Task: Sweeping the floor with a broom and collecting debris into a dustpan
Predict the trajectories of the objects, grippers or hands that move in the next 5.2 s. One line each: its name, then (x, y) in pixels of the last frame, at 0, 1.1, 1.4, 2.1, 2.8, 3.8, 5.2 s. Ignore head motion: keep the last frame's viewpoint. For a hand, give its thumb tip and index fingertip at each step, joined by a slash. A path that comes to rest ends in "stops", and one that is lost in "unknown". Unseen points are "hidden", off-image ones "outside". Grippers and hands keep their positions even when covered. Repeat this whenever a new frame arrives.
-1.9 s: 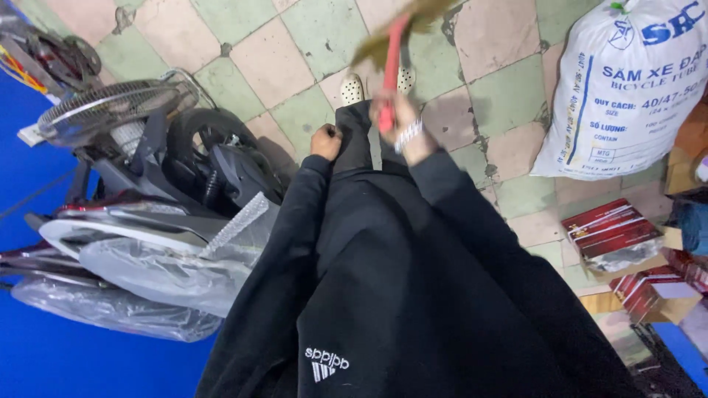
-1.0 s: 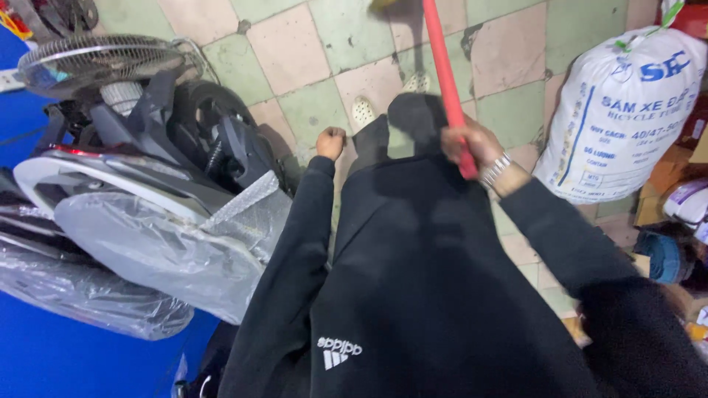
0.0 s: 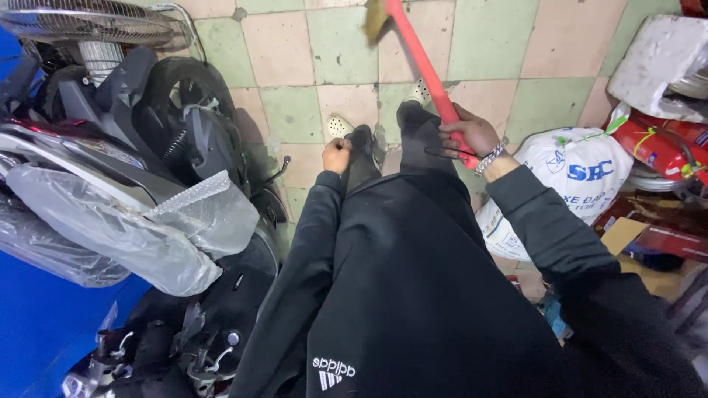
straw broom with red handle: (412, 44) (512, 2) (466, 17) outside outside hidden outside
left hand: (350, 144)/(348, 144) (343, 150)/(343, 152) (354, 146)/(352, 147) (405, 20)/(406, 26) outside outside outside
right hand: (437, 127)/(448, 102) (503, 46)/(524, 10) (498, 91)/(496, 63) (517, 83)/(543, 43) outside unknown

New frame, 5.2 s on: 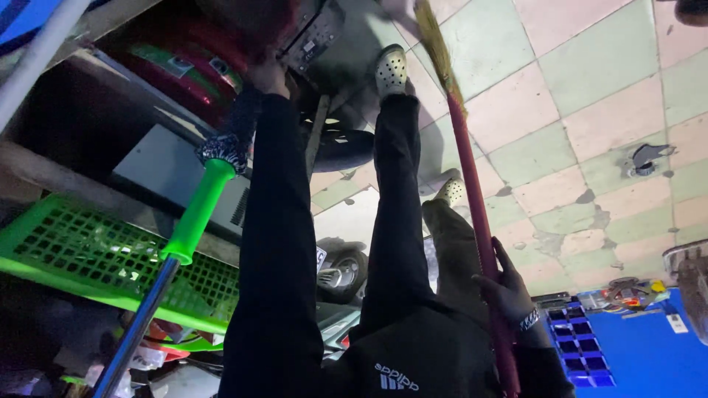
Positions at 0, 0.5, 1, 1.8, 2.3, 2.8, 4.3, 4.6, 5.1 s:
straw broom with red handle: (465, 149) (517, 220) (580, 290) (605, 249) (605, 241) (601, 241) (600, 240) (598, 240) (619, 238)
red plastic dustpan: (260, 22) (431, 82) (617, 170) (638, 139) (617, 125) (581, 101) (578, 130) (574, 117) (573, 121)
clump of black scrap debris: (648, 158) (648, 158) (648, 158) (648, 158) (648, 158) (648, 158) (648, 158) (648, 158) (624, 153)
left hand: (278, 52)/(278, 56) (421, 107)/(409, 105) (570, 172)/(577, 172) (641, 128)/(658, 118) (628, 118)/(628, 106) (595, 95)/(581, 83) (582, 123)/(582, 115) (575, 117)/(573, 109) unknown
right hand: (476, 279)/(496, 239) (491, 305)/(510, 277) (526, 328)/(535, 314) (582, 298)/(580, 288) (588, 278)/(588, 269) (585, 275)/(588, 268) (584, 272)/(584, 266) (582, 275)/(583, 271) (604, 259)/(610, 254)

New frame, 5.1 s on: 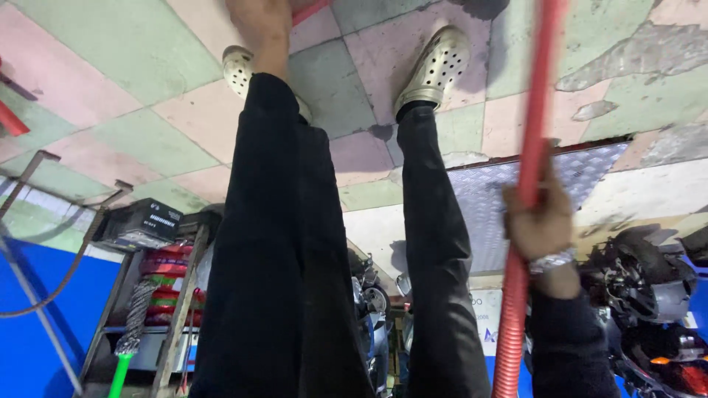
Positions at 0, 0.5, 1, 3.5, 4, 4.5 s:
straw broom with red handle: (540, 88) (446, 126) (565, 106) hidden (472, 151) (526, 178)
red plastic dustpan: (287, 23) (305, 11) (323, 23) (294, 88) (281, 73) (302, 57)
clump of black scrap debris: (445, 2) (389, 2) (347, 3) (276, 73) (264, 58) hidden
right hand: (505, 185)/(548, 144) (475, 317)/(504, 259) (530, 321)/(595, 270) unknown

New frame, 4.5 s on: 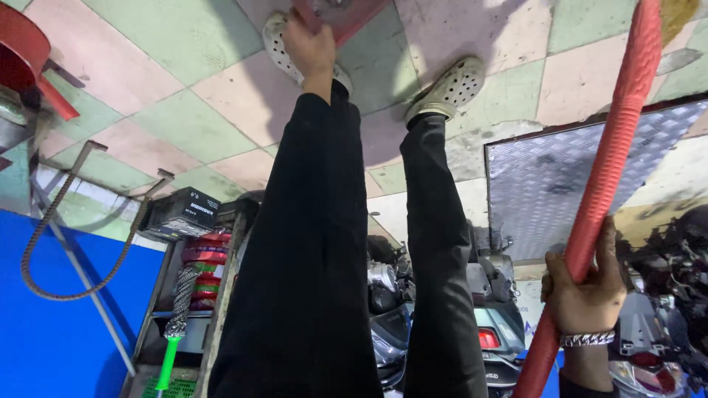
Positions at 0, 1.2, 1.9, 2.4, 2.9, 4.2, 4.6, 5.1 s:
straw broom with red handle: (622, 122) (507, 83) outside outside outside hidden hidden hidden
red plastic dustpan: (343, 15) outside outside hidden hidden hidden hidden hidden
left hand: (317, 27)/(312, 18) (249, 57)/(228, 58) (600, 9)/(506, 12) outside unknown
right hand: (550, 254)/(612, 217) (515, 143)/(518, 104) outside outside outside unknown

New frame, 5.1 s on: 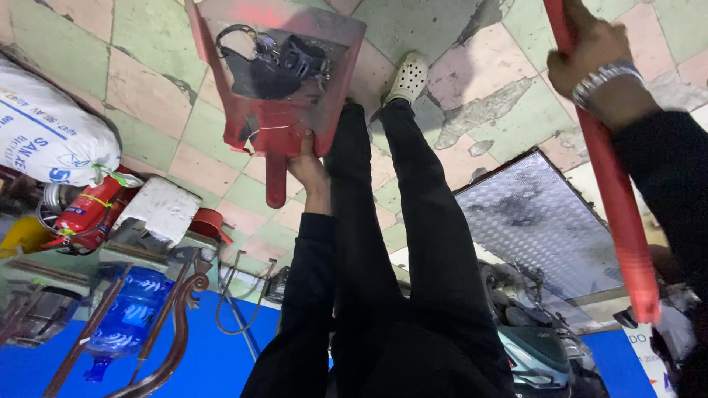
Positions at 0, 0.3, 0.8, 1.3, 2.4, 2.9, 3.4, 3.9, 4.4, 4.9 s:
straw broom with red handle: (564, 33) (565, 21) (538, 64) (428, 101) (389, 100) (391, 185) (420, 261) (389, 302) (333, 358) (306, 394)
red plastic dustpan: (282, 77) (280, 91) (289, 85) (270, 71) outside (259, 15) (394, 121) (476, 233) (429, 302) (391, 336)
clump of black scrap debris: (274, 65) (275, 82) (282, 75) (262, 58) outside outside (408, 113) (486, 235) (432, 305) (393, 336)
left hand: (308, 132)/(288, 128) (309, 143)/(288, 143) (315, 138)/(298, 134) (290, 126)/(275, 123) (222, 66)/(205, 56) (253, 78)/(235, 59) (346, 163)/(329, 141) (444, 230)/(449, 206) (421, 295)/(429, 286) (392, 328)/(401, 331)
right hand: (557, 55)/(560, 2) (579, 56)/(569, 18) (520, 117)/(549, 74) (405, 131)/(432, 115) (346, 135)/(379, 129) (366, 206)/(388, 195) (403, 281)/(409, 257) (360, 311)/(369, 294) (329, 368)/(333, 352) outside

